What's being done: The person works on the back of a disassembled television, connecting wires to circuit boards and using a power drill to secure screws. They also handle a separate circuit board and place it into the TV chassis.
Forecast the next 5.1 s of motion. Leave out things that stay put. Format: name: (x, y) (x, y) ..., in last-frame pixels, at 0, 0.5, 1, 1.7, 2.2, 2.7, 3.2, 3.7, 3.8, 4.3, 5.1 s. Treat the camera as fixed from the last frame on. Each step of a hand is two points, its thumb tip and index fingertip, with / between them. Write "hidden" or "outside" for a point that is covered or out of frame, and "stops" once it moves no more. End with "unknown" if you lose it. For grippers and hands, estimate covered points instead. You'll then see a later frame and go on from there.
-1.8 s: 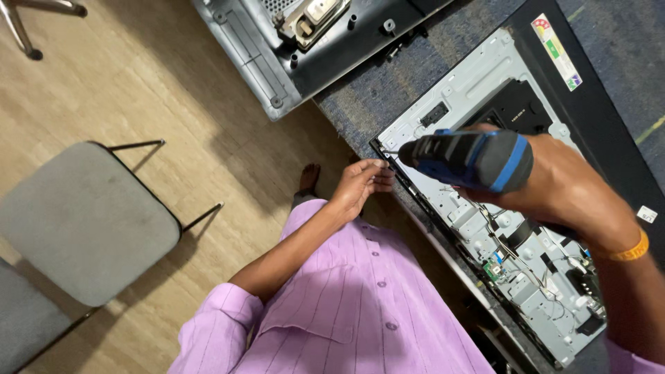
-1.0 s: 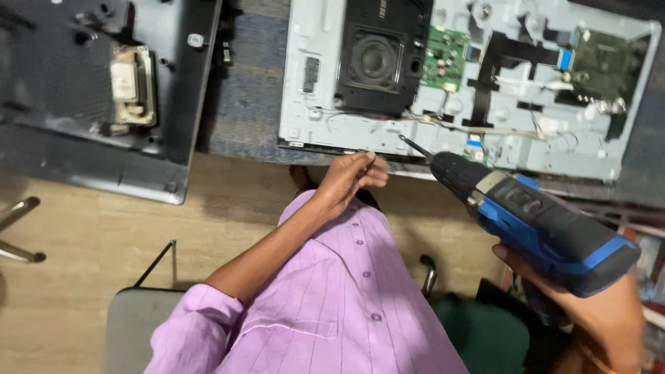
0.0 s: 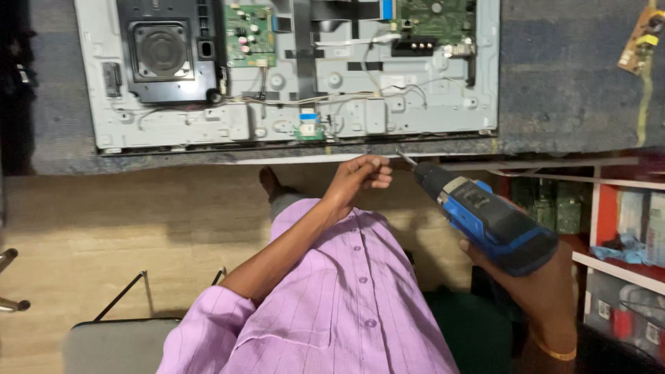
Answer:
blue and black cordless drill: (490, 223) (525, 203) (574, 184) (539, 162) (558, 87) (586, 153) (598, 157) (582, 165) (579, 165) (594, 159) (593, 132)
small metal clips and screws: hidden hidden hidden hidden hidden (440, 132) (459, 139) hidden hidden hidden (449, 147)
left hand: (375, 163)/(387, 164) (411, 143)/(421, 142) (419, 154)/(431, 154) (443, 133)/(451, 120) (437, 140)/(447, 143) (447, 100)/(464, 116) (467, 126)/(482, 130) (460, 132)/(473, 130) (461, 132)/(474, 131) (462, 135)/(477, 135) (455, 128)/(469, 135)
right hand: (467, 248)/(491, 208) (496, 225)/(514, 204) (530, 201)/(555, 180) (523, 190)/(542, 160) (544, 136)/(547, 89) (555, 189)/(580, 162) (565, 189)/(582, 156) (557, 195)/(571, 173) (554, 194)/(570, 172) (569, 191)/(587, 144) (583, 167)/(588, 137)

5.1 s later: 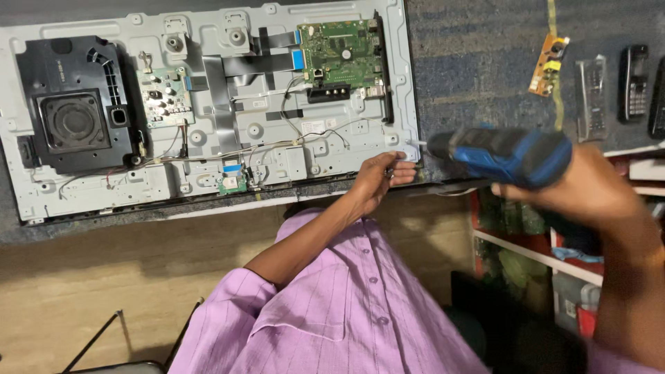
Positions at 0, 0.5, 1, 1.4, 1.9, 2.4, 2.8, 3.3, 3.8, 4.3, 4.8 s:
blue and black cordless drill: (504, 156) (528, 229) (500, 225) (503, 228) (502, 172) (545, 201) (560, 172) (450, 97) (436, 97) (419, 98) (397, 98)
small metal clips and screws: (391, 171) (403, 167) hidden hidden hidden (399, 184) hidden hidden hidden hidden hidden
left hand: (394, 153)/(407, 158) (392, 163)/(400, 167) (404, 179)/(414, 181) (406, 181)/(417, 183) (403, 194)/(415, 194) (402, 159)/(415, 171) (390, 152)/(400, 152) (264, 166)/(271, 155) (40, 136)/(56, 125) outside outside
right hand: (498, 191)/(502, 160) (504, 261)/(519, 227) (478, 259)/(491, 239) (480, 259)/(491, 235) (490, 211)/(485, 166) (524, 237)/(531, 203) (520, 191)/(544, 155) (464, 114)/(447, 74) (373, 86)/(360, 63) (249, 148)/(236, 136) (219, 175)/(208, 162)

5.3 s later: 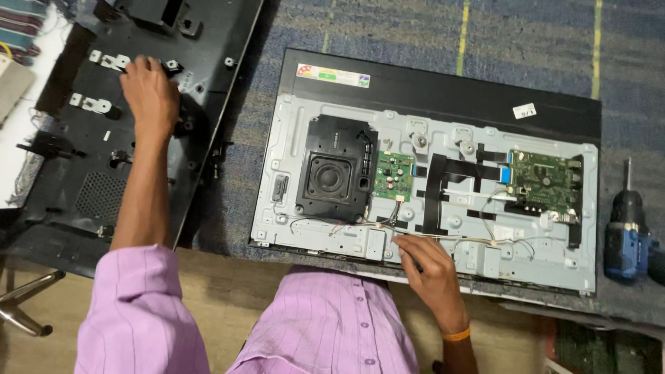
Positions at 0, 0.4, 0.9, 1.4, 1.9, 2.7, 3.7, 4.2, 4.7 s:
open television chassis with circuit boards: (428, 179) (428, 179) (428, 179) (428, 179) (428, 179) (428, 179) (421, 177) (407, 210) (417, 204)
left hand: (167, 80)/(156, 65) (284, 155)/(279, 139) (360, 225)/(374, 214) (318, 231)/(311, 222) (311, 238)/(311, 233) (251, 225)/(236, 213) (246, 193)/(230, 201) (230, 263)/(208, 263) (335, 268)/(329, 266)
right hand: (404, 249)/(399, 237) (445, 229)/(441, 214) (393, 228)/(388, 217) (439, 250)/(440, 236) (436, 212)/(441, 207) (577, 270)/(591, 265) (590, 242)/(598, 262) (617, 318)/(610, 308) (376, 276)/(378, 282)

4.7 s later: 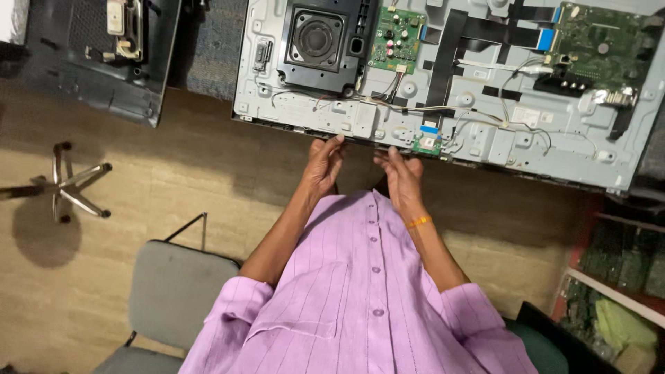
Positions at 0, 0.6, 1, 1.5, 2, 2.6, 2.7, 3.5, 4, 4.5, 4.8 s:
left hand: (344, 130)/(338, 130) (347, 125)/(350, 125) (341, 126)/(342, 126) (339, 116)/(336, 121) (342, 121)/(341, 124) (343, 119)/(346, 102) (344, 118)/(348, 107) (341, 128)/(348, 121) (476, 186)/(479, 158) (536, 160)/(522, 166) (538, 158)/(523, 163)
right hand: (387, 136)/(390, 143) (396, 126)/(411, 125) (395, 126)/(408, 126) (393, 125)/(405, 113) (395, 129)/(407, 110) (416, 122)/(422, 99) (410, 119)/(417, 101) (402, 145)/(415, 141) (572, 170)/(586, 157) (577, 162)/(608, 150) (568, 166)/(609, 145)

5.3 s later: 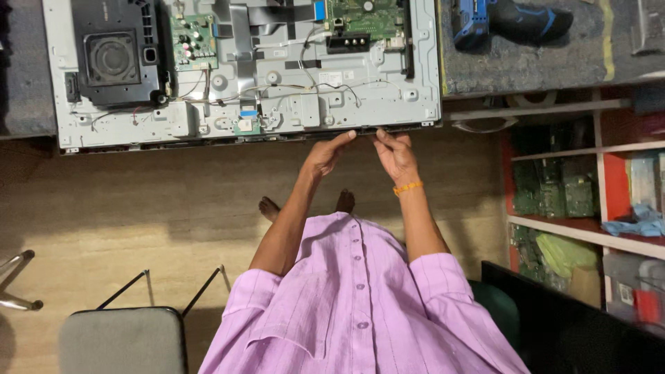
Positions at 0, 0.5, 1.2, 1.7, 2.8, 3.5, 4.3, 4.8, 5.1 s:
open television chassis with circuit boards: (241, 50) (260, 33) (223, 32) (224, 40) (213, 42) (218, 47) (235, 44) (237, 48) (229, 41)
left hand: (361, 122)/(361, 120) (265, 165)/(262, 159) (103, 128)/(94, 117) (138, 140)/(137, 123) (122, 154)/(74, 144) (129, 153)/(108, 126) (116, 160)/(100, 131) stops
right hand: (373, 118)/(379, 99) (349, 145)/(351, 133) (133, 135)/(137, 127) (164, 165)/(164, 161) (152, 147)/(145, 123) (176, 148)/(167, 113) (334, 145)/(341, 100) (328, 145)/(339, 101) (323, 145)/(331, 100)

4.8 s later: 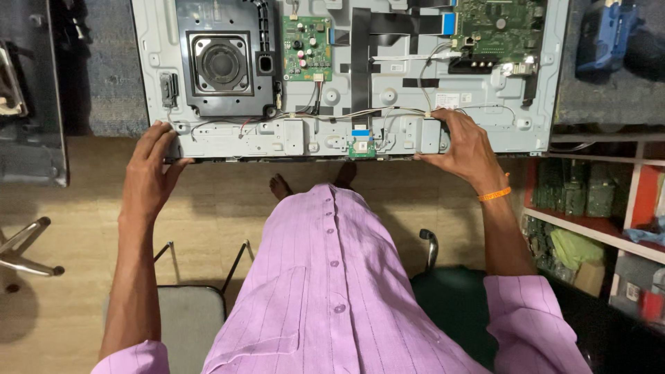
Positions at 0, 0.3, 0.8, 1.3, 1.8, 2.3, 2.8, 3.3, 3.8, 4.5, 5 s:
open television chassis with circuit boards: (351, 54) (355, 52) (355, 52) (355, 52) (355, 52) (355, 52) (354, 53) (360, 61) (355, 66) (352, 76) (351, 75)
left hand: (190, 159)/(173, 131) (200, 163)/(181, 130) (354, 155)/(354, 135) (352, 150)/(343, 133) (356, 146)/(349, 131) (357, 146)/(348, 132) (312, 169)/(300, 122) (297, 160)/(291, 112) (300, 162)/(291, 111) (298, 158)/(292, 113) (294, 156)/(289, 110)
right hand: (415, 157)/(436, 113) (418, 161)/(437, 116) (381, 136)/(364, 135) (372, 138)/(367, 136) (370, 135)/(370, 131) (366, 129)/(366, 123) (430, 143)/(433, 118) (419, 157)/(427, 113) (422, 165)/(445, 135) (418, 149)/(432, 132) (418, 151)/(428, 136)

